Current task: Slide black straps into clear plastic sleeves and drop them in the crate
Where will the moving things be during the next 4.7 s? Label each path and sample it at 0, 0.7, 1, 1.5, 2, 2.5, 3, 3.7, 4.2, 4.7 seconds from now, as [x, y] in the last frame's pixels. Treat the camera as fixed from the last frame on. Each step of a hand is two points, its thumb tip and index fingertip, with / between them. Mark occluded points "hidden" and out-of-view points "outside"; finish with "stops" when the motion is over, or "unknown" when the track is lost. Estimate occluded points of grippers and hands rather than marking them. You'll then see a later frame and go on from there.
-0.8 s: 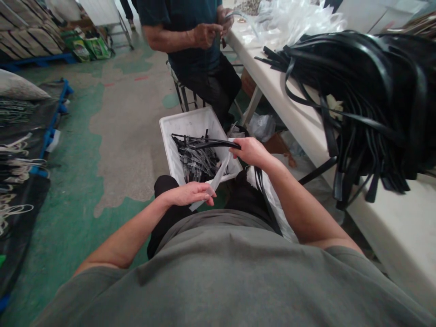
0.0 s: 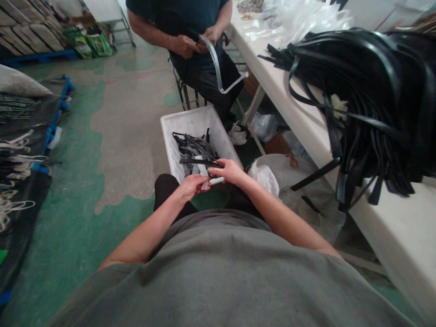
bunch of black straps: [208, 163] [217, 157] [228, 162] [231, 168] [223, 167] [231, 172] [223, 167] [225, 171] [231, 175] [233, 174]
clear plastic sleeve: [210, 182] [212, 180] [198, 176] [193, 168] [198, 171] [197, 166] [205, 167] [204, 169] [200, 167] [205, 167]
left hand: [210, 179]/[210, 180] [210, 175]/[210, 179] [198, 163]/[196, 170] [194, 159]/[194, 166] [206, 165]/[202, 170] [205, 163]/[201, 168] [221, 169]/[219, 170] [216, 172]/[210, 173] [213, 171]/[205, 174] [217, 172]/[208, 174]
right hand: [210, 169]/[211, 166] [218, 157]/[214, 167] [230, 168]/[235, 173] [234, 171]/[238, 181] [225, 171]/[231, 181] [237, 181]/[236, 180] [225, 169]/[226, 174] [229, 179]/[233, 184] [232, 182]/[236, 187] [233, 181]/[236, 186]

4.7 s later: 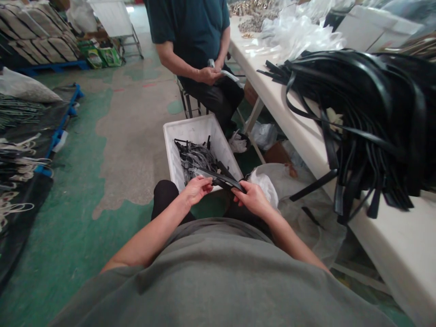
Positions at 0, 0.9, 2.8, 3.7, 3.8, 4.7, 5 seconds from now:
bunch of black straps: [230, 183] [243, 199] [238, 158] [245, 202] [258, 198] [270, 205] [270, 204]
clear plastic sleeve: [203, 174] [215, 187] [223, 185] [196, 167] hidden hidden hidden
left hand: [214, 180]/[206, 181] [194, 157]/[202, 157] [232, 205]/[234, 205] [185, 145]/[177, 140] [190, 155]/[185, 149] [244, 206]/[252, 204] [239, 206]/[248, 202]
right hand: [231, 189]/[233, 195] [239, 207]/[238, 210] [233, 174]/[231, 178] [257, 209]/[249, 197] [270, 211]/[263, 203] [281, 214]/[278, 211] [281, 217]/[281, 213]

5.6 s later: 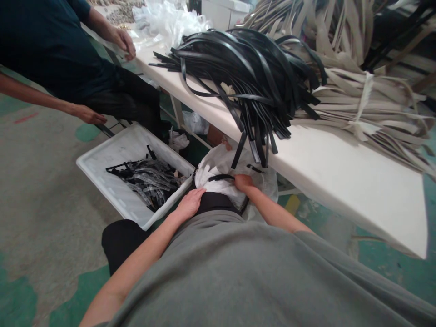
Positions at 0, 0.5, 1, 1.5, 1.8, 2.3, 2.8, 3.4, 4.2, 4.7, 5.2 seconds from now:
bunch of black straps: [225, 177] [212, 160] [146, 129] [161, 117] [141, 174] [144, 149] [146, 153] [152, 181] [150, 183] [156, 179] [162, 174]
clear plastic sleeve: hidden hidden [151, 172] [139, 186] [135, 206] [154, 182] [161, 190] [130, 204] [133, 198] [117, 180] [128, 184]
left hand: [199, 200]/[206, 190] [199, 197]/[202, 186] [154, 182]/[159, 180] [134, 222]/[138, 221] [134, 198]/[136, 191] [158, 200]/[161, 196] [172, 212]/[175, 214] [120, 195]/[126, 198] [142, 191]/[143, 195] [136, 173]/[134, 180] [148, 179]/[144, 185]
right hand: [233, 181]/[234, 181] [213, 167]/[215, 173] [150, 142]/[157, 149] [160, 129]/[161, 133] [146, 180]/[151, 185] [150, 162]/[149, 162] [147, 164]/[151, 166] [156, 186]/[166, 190] [152, 190]/[155, 190] unknown

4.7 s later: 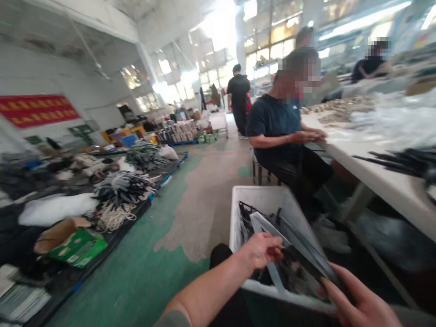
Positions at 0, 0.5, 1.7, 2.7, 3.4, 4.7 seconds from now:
bunch of black straps: [301, 266] [312, 269] [302, 250] [294, 283] outside [429, 323]
clear plastic sleeve: [266, 232] [267, 240] [286, 261] [290, 263] [277, 272] outside
left hand: [286, 242]/[276, 243] [288, 254]/[279, 254] [293, 264]/[285, 264] [292, 268]/[288, 269] [264, 209]/[271, 208] unknown

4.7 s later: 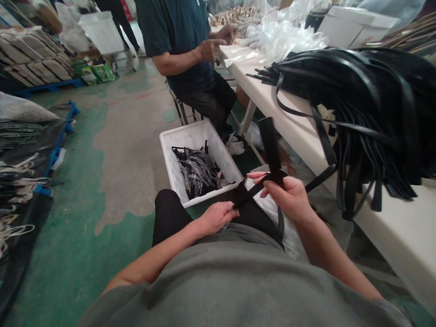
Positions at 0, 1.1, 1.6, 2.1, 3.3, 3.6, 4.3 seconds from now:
bunch of black straps: [274, 168] [282, 204] [275, 208] [266, 168] [220, 162] [216, 163] [215, 160]
clear plastic sleeve: hidden hidden hidden [260, 190] [214, 180] [204, 158] [205, 150]
right hand: [260, 182]/[251, 186] [293, 216]/[289, 205] [285, 214]/[284, 216] [260, 184]/[257, 187] [216, 188]/[215, 185] [208, 185]/[205, 182] [211, 179]/[205, 174]

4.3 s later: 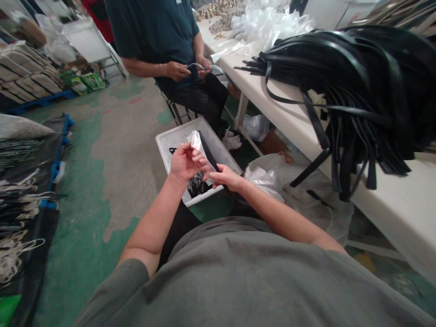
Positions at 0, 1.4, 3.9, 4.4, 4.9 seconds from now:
clear plastic sleeve: [198, 148] [214, 181] hidden hidden [191, 179]
left hand: [190, 141]/[192, 151] [220, 197]/[222, 200] unknown
right hand: [207, 176]/[202, 172] [208, 167]/[206, 171] unknown

